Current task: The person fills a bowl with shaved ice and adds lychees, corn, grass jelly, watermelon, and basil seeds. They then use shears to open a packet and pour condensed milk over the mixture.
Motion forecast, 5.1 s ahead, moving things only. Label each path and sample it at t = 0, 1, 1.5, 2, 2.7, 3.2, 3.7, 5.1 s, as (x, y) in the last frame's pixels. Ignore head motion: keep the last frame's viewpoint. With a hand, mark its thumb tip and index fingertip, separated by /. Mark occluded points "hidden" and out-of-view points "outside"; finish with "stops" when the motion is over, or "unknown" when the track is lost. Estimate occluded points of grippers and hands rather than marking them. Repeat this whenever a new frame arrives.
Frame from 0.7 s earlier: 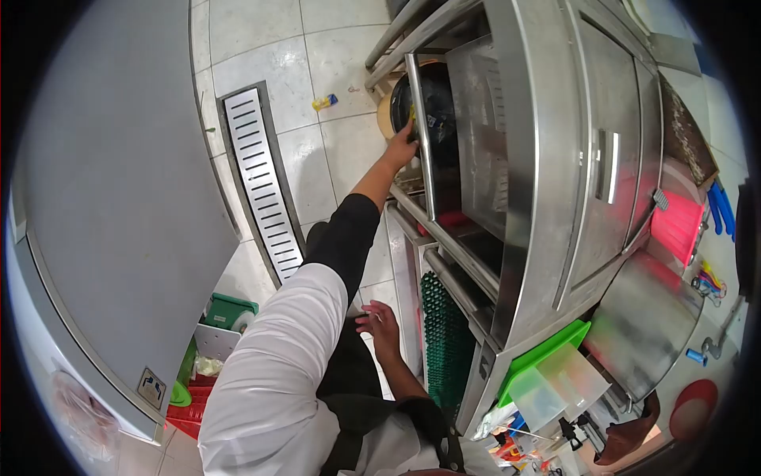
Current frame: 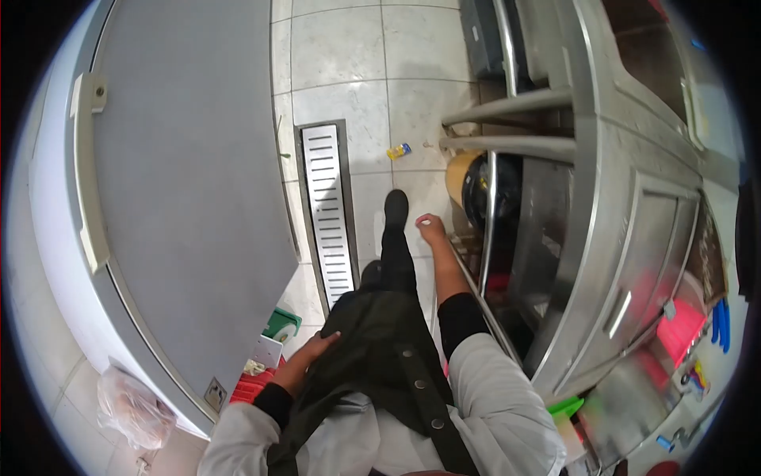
yellow and blue packet: (398, 151) (458, 167) hidden hidden hidden hidden hidden hidden
small yellow plastic ladle: hidden hidden hidden (466, 475) (469, 475) outside outside outside
left hand: (339, 338)/(326, 333) (327, 312)/(299, 295) (337, 354)/(325, 328) (421, 452)/(417, 437) outside outside outside outside
right hand: (415, 223)/(416, 222) (455, 189)/(464, 183) (388, 348)/(397, 330) (416, 454)/(421, 445) outside outside outside outside

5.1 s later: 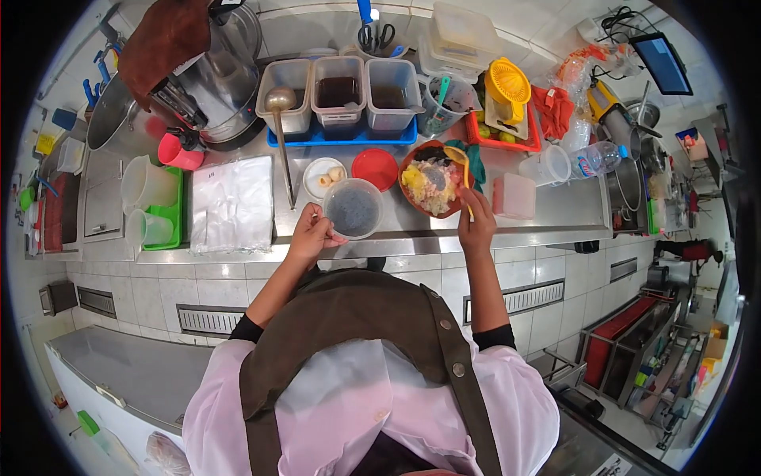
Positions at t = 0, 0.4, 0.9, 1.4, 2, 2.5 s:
clear tub of basil seeds: (352, 209) (353, 210) (357, 209) (353, 208) (312, 232) (325, 225)
small yellow plastic ladle: (466, 178) (460, 185) (467, 182) (471, 181) (381, 41) (360, 48)
left hand: (329, 221)/(323, 216) (330, 221)/(325, 216) (331, 220)/(329, 215) (323, 218)/(321, 214) (277, 244)/(278, 246) (295, 238)/(290, 233)
right hand: (464, 202)/(465, 190) (463, 211)/(463, 200) (462, 213)/(462, 199) (486, 192)/(481, 183) (379, 31)/(384, 31) (364, 124)/(370, 109)

